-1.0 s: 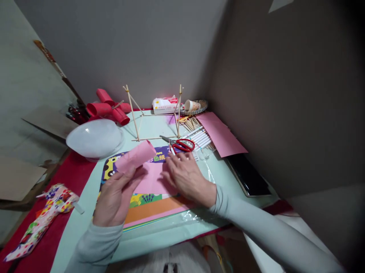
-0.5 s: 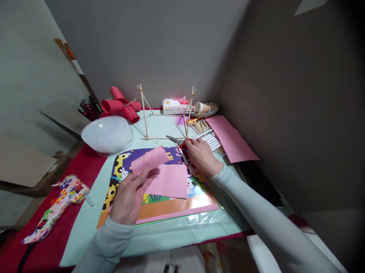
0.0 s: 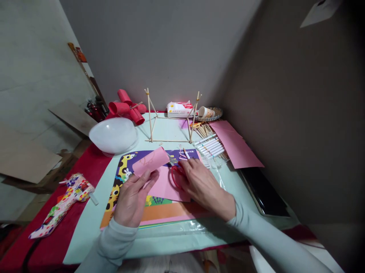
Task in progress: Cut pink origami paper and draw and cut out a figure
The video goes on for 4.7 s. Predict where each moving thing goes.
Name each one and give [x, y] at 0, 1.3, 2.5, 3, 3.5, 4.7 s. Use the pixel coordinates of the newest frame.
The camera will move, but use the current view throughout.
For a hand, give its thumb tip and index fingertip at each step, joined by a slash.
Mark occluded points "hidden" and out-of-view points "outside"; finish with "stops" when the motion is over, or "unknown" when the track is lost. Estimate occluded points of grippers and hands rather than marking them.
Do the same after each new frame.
pink paper with a drawn figure: [151, 162] [166, 149] [164, 148] [167, 154] [162, 154] [118, 90]
red-handled scissors: [176, 170] [177, 178] stops
left hand: [152, 170]/[150, 169] [155, 154]/[152, 158] [150, 158]/[147, 152] [143, 159]/[144, 157] [136, 158]/[139, 158] unknown
right hand: [180, 173]/[181, 171] [175, 156]/[174, 157] [179, 157]/[182, 159] [186, 161]/[185, 164] [179, 165]/[178, 165] [127, 87]/[127, 94]

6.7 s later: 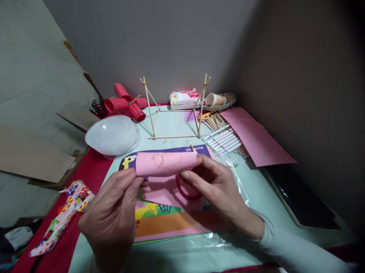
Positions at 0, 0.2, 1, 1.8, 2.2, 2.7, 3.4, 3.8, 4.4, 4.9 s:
pink paper with a drawn figure: [166, 163] [168, 166] [167, 170] [165, 174] [170, 192] [168, 196] [174, 203] [177, 206] [168, 189] [172, 200]
right hand: [182, 172]/[185, 173] [182, 174]/[184, 177] [181, 180]/[179, 180] [189, 183]/[183, 175] [184, 180]/[189, 144] [192, 174]/[176, 175] [177, 179]/[174, 180] [180, 175]/[179, 185] [179, 179]/[174, 166] [182, 181]/[177, 156]

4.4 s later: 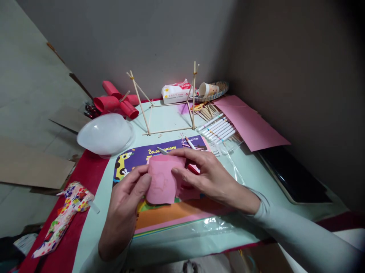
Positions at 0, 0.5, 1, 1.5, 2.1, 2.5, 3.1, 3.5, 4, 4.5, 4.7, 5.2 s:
pink paper with a drawn figure: [162, 180] [166, 190] [162, 186] [165, 179] [162, 178] [170, 187] [157, 179] [159, 183] [133, 171] [122, 166] [138, 165] [136, 163]
red-handled scissors: [185, 165] [185, 165] [185, 165] [185, 165] [185, 165] [185, 165] [185, 165] [185, 165] [185, 165] [177, 162] [179, 150] [189, 163]
left hand: [151, 174]/[155, 170] [157, 178]/[158, 171] [153, 174]/[151, 174] [160, 176]/[163, 173] [157, 177]/[158, 188] [159, 179]/[155, 182] [152, 177]/[149, 166] [156, 182]/[152, 171] [140, 170]/[140, 171] [118, 163]/[123, 159] [137, 162]/[144, 157] [139, 163]/[144, 160]
right hand: [173, 169]/[167, 157] [175, 170]/[169, 147] [169, 172]/[169, 167] [172, 166]/[176, 164] [169, 174]/[172, 178] [174, 178]/[177, 178] [169, 181]/[172, 181] [176, 171]/[172, 177] [183, 154]/[182, 160] [188, 168]/[186, 166] [184, 158]/[184, 151] [175, 174]/[183, 162]

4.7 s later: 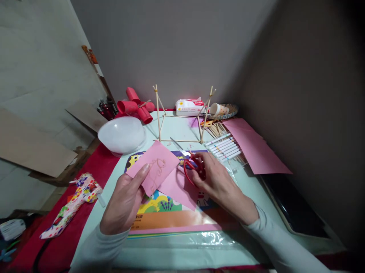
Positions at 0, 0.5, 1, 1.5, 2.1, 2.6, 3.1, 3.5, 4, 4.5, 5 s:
pink paper with a drawn figure: [154, 167] [152, 166] [168, 179] [169, 175] [145, 170] [150, 172] [151, 172] [150, 173] [155, 176] [157, 177] [160, 181]
red-handled scissors: [190, 161] [202, 173] [205, 164] [208, 166] [202, 188] [194, 189] [194, 188] [194, 189] [192, 189] [193, 192] [194, 191]
left hand: [156, 164]/[159, 161] [156, 166]/[157, 164] [167, 176]/[174, 178] [160, 174]/[160, 182] [152, 169]/[151, 171] [162, 174]/[157, 165] [161, 169]/[158, 163] [160, 171]/[157, 172] [167, 178]/[162, 174] [167, 178]/[168, 167] [169, 181]/[171, 183]
right hand: [193, 169]/[193, 162] [188, 181]/[194, 172] [186, 176]/[193, 163] [188, 173]/[195, 163] [182, 193]/[186, 179] [176, 198]/[184, 186] [179, 189]/[186, 190] [179, 191]/[192, 197] [175, 193]/[189, 194] [174, 201]/[188, 196] [173, 193]/[190, 196]

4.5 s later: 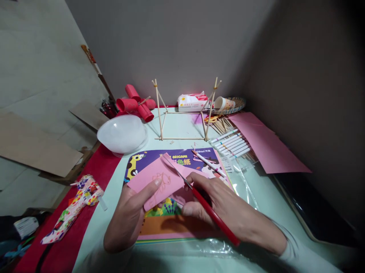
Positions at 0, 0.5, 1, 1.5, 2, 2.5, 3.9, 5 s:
pink paper with a drawn figure: [157, 180] [161, 185] [164, 185] [181, 220] [176, 180] hidden [145, 179] [144, 179]
red-handled scissors: [198, 196] [199, 196] [198, 196] [207, 174] [216, 166] [208, 175] [194, 201] [193, 200]
left hand: [169, 181]/[170, 169] [171, 185]/[173, 186] [169, 181]/[170, 190] [189, 213]/[187, 219] [171, 180]/[171, 178] unknown
right hand: [177, 207]/[193, 200] [175, 198]/[195, 200] [183, 198]/[188, 203] [190, 198]/[195, 184] [192, 175]/[202, 163] [188, 183]/[194, 178] [179, 203]/[189, 204] [178, 203]/[189, 207]

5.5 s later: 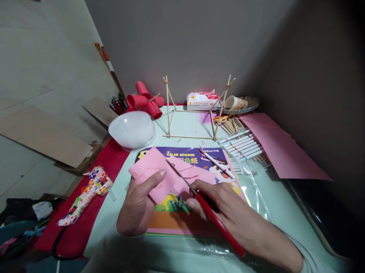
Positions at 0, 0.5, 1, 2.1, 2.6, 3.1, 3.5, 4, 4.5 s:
pink paper with a drawn figure: [154, 174] [160, 177] [163, 179] [169, 186] [173, 187] [181, 199] [192, 210] [193, 226] [190, 198]
red-handled scissors: [201, 200] [201, 199] [202, 199] [203, 198] [202, 197] [217, 168] [217, 170] [215, 174] [224, 164]
left hand: [169, 168]/[160, 153] [174, 171]/[169, 155] [177, 174]/[173, 157] [185, 180]/[186, 163] [190, 184]/[193, 179] [199, 199]/[200, 181] [199, 204]/[197, 198] [197, 204]/[187, 215] [188, 187]/[186, 182]
right hand: [185, 202]/[199, 210] [185, 202]/[199, 207] [184, 202]/[199, 207] [186, 202]/[195, 205] [193, 205]/[192, 204] [199, 178]/[205, 176] [199, 187]/[206, 173] [198, 189]/[201, 172] [202, 177]/[209, 162]

